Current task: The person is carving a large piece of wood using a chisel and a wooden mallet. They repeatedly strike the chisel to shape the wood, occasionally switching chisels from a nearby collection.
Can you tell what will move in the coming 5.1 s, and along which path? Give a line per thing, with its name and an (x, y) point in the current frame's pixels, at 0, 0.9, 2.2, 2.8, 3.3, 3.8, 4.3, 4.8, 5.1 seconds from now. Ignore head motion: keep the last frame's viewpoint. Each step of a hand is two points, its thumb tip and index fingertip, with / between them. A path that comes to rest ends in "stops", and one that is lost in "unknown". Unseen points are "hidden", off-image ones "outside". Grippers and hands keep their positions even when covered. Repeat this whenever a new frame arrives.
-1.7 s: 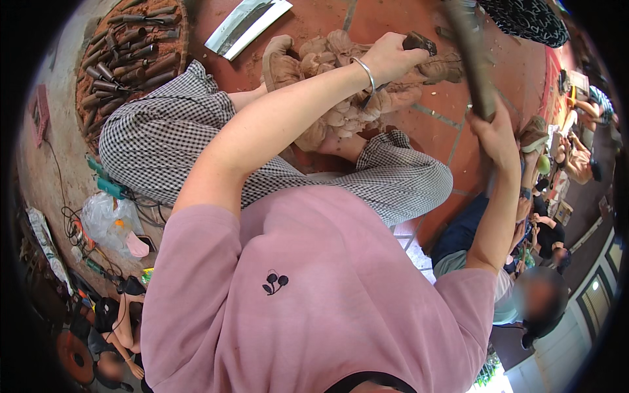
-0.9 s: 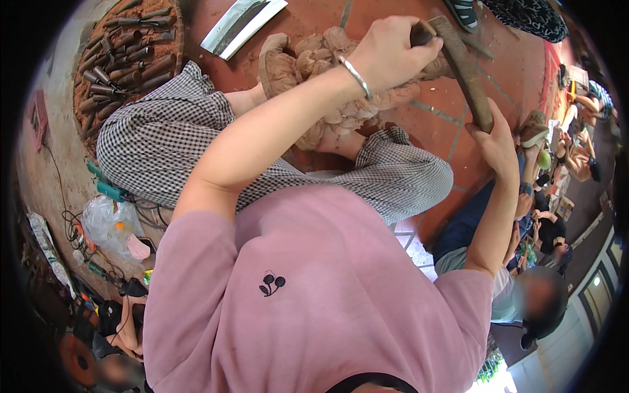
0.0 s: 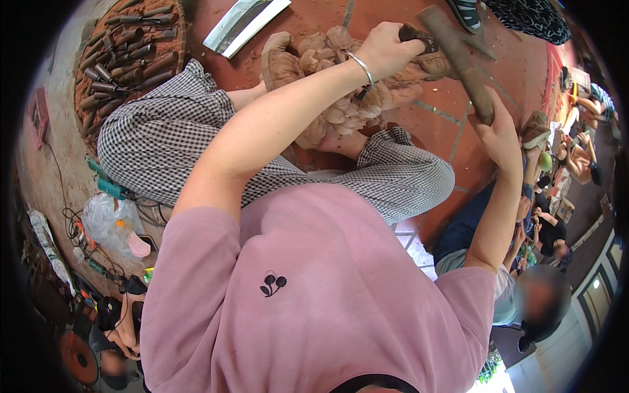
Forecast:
wooden mallet: (462, 65) (467, 85) (472, 124) (468, 128) (477, 138) (463, 131) (401, 160) (390, 153) (389, 151)
dark-handled chisel: (413, 35) (438, 121) (414, 106) (420, 109) (418, 116) (418, 131) (345, 160) (332, 138) outside
left hand: (422, 45)/(412, 51) (466, 136)/(468, 119) (454, 113)/(434, 104) (453, 120)/(441, 104) (455, 131)/(446, 114) (450, 143)/(438, 130) (358, 172)/(365, 123) (362, 155)/(372, 97) (295, 2)/outside
right hand: (472, 116)/(479, 90) (464, 136)/(470, 111) (451, 154)/(466, 139) (445, 158)/(458, 143) (447, 159)/(456, 153) (436, 158)/(448, 144) (392, 158)/(389, 156) (387, 152)/(386, 155) (384, 149)/(385, 150)

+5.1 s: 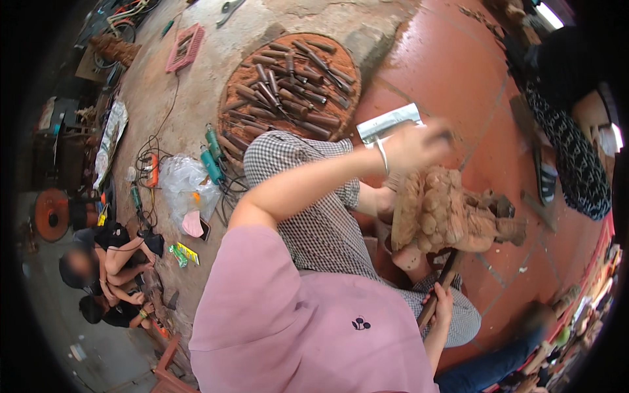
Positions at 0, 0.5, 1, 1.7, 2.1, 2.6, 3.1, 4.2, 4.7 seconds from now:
brown-handled chisel: hidden hidden hidden (248, 99) (249, 99) (252, 42) (236, 89) (240, 98) (240, 98)
left hand: (443, 149)/(448, 124) (272, 79)/(261, 69) (251, 91)/(253, 94) (257, 98)/(260, 100) (255, 97)/(258, 96) (280, 44)/(279, 43) (258, 89)/(254, 92) (235, 120)/(235, 123) (222, 119)/(220, 117)

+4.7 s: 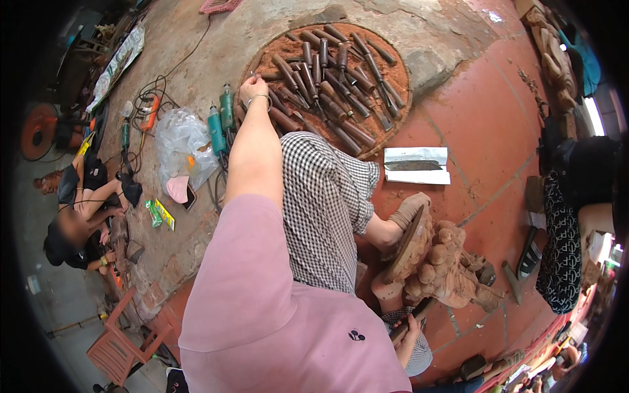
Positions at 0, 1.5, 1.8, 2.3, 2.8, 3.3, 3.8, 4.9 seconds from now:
glossy dark-handled chisel: hidden hidden hidden hidden hidden (305, 46) (360, 58) (319, 52)
left hand: (257, 81)/(256, 77) (312, 87)/(306, 68) (309, 86)/(307, 72) (318, 77)/(304, 68) (320, 68)/(297, 60) (315, 39)/(308, 48) (365, 37)/(371, 48) (316, 63)/(304, 56)

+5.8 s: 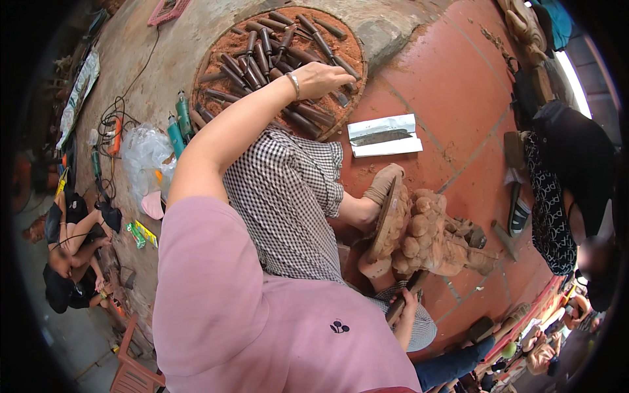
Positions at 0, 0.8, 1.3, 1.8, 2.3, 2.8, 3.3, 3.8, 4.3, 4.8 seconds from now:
wooden mallet: (404, 296) (403, 297) (406, 299) (409, 298) (414, 297) (414, 297) (414, 297) (414, 297) (428, 327) (474, 343)
long narrow-bladed chisel: hidden (333, 78) (397, 189) (393, 244) (388, 256) (393, 270) (398, 304) (417, 314) (433, 301) (439, 305)
left hand: (337, 84)/(349, 79) (358, 72)/(362, 67) (428, 174)/(428, 166) (427, 222)/(427, 219) (419, 233)/(420, 235) (417, 233)/(423, 234) (391, 332)/(420, 323) (421, 338)/(426, 321) (436, 335)/(435, 315) (445, 338)/(442, 318)
right hand: (404, 289)/(407, 288) (404, 289)/(406, 288) (403, 288)/(404, 287) (403, 288)/(404, 287) (424, 296)/(428, 292) (379, 289)/(366, 274) (396, 310)/(392, 302) (419, 299)/(415, 294) (420, 321)/(417, 312) (438, 333)/(451, 333)

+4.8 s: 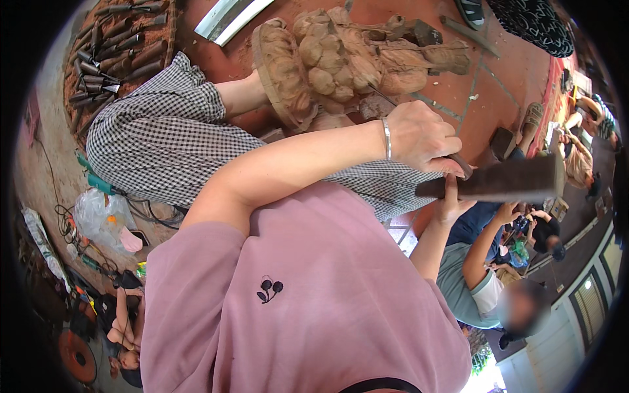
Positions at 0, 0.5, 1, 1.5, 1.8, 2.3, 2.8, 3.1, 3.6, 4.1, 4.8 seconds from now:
wooden mallet: (496, 181) (486, 183) (484, 179) (479, 180) (485, 194) (486, 199) (474, 205) (491, 200) (460, 208) (464, 208) (474, 222)
long narrow-bladed chisel: (421, 134) (416, 131) (413, 128) (412, 128) (413, 131) (414, 132) (411, 146) (414, 137) (408, 140) stops
left hand: (456, 176)/(436, 149) (449, 175)/(431, 149) (447, 174)/(430, 148) (445, 171)/(427, 146) (443, 174)/(427, 149) (445, 176)/(428, 149) (444, 194)/(428, 165) (446, 187)/(427, 159) (435, 194)/(419, 162) (437, 192)/(425, 163) (435, 192)/(418, 158)
right hand: (447, 170)/(464, 163) (446, 162)/(464, 165) (446, 155)/(464, 157) (443, 150)/(462, 154) (445, 151)/(461, 155) (447, 153)/(465, 157) (446, 157)/(465, 163) (447, 164)/(466, 166) (446, 161)/(463, 165) (444, 163)/(464, 166) (451, 165)/(466, 168)

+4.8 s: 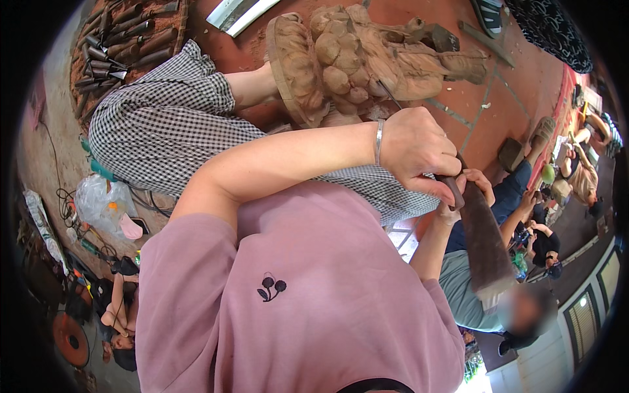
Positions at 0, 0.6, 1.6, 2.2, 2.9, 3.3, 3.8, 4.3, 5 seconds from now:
wooden mallet: (486, 241) (491, 230) (478, 233) (489, 230) (479, 232) (494, 235) (500, 247) (510, 253) (510, 255)
long narrow-bladed chisel: (421, 143) (418, 148) (419, 145) (419, 141) (419, 135) (421, 158) (421, 142) (419, 138) (412, 134)
left hand: (444, 202)/(430, 165) (436, 212)/(425, 174) (440, 209)/(427, 168) (444, 206)/(428, 164) (444, 210)/(432, 162) (444, 218)/(428, 173) (463, 204)/(432, 161) (456, 201)/(427, 157) (449, 199)/(417, 155)
right hand: (461, 174)/(476, 178) (467, 174)/(482, 182) (473, 178)/(485, 181) (482, 178)/(495, 182) (477, 179)/(488, 184) (477, 177)/(490, 182) (482, 179)/(494, 184) (488, 182)/(498, 182) (490, 185)/(503, 185)

